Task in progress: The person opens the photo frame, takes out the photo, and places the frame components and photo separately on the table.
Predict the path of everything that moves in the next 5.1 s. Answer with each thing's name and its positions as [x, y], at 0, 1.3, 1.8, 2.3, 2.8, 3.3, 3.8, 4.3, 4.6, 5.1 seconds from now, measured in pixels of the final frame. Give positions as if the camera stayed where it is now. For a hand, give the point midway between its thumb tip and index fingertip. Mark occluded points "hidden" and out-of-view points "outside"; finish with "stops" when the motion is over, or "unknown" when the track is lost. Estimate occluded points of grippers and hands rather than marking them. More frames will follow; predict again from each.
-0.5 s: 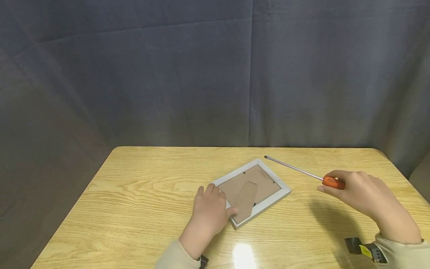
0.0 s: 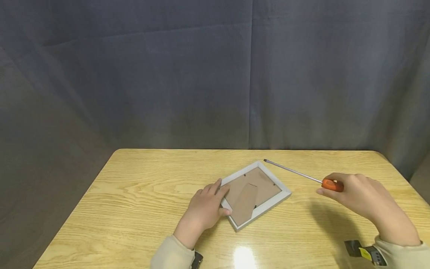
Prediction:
left hand: [229, 196] [224, 200] [229, 206] [233, 208] [238, 203] [233, 203] [234, 203] [233, 210] [234, 211] [232, 202]

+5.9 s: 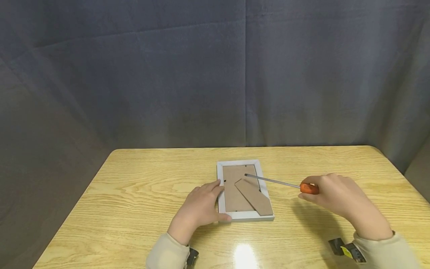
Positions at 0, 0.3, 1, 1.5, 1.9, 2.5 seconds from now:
orange-handled screwdriver: [290, 185] [282, 189] [269, 190] [266, 191] stops
right hand: [297, 190] [290, 193] [277, 194] [274, 195] stops

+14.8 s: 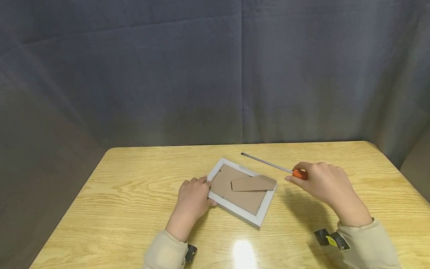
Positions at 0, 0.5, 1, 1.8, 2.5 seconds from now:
white photo frame: [239, 190] [242, 188] [247, 188] [247, 189] [251, 189]
left hand: [215, 191] [217, 195] [224, 201] [223, 188] [227, 193]

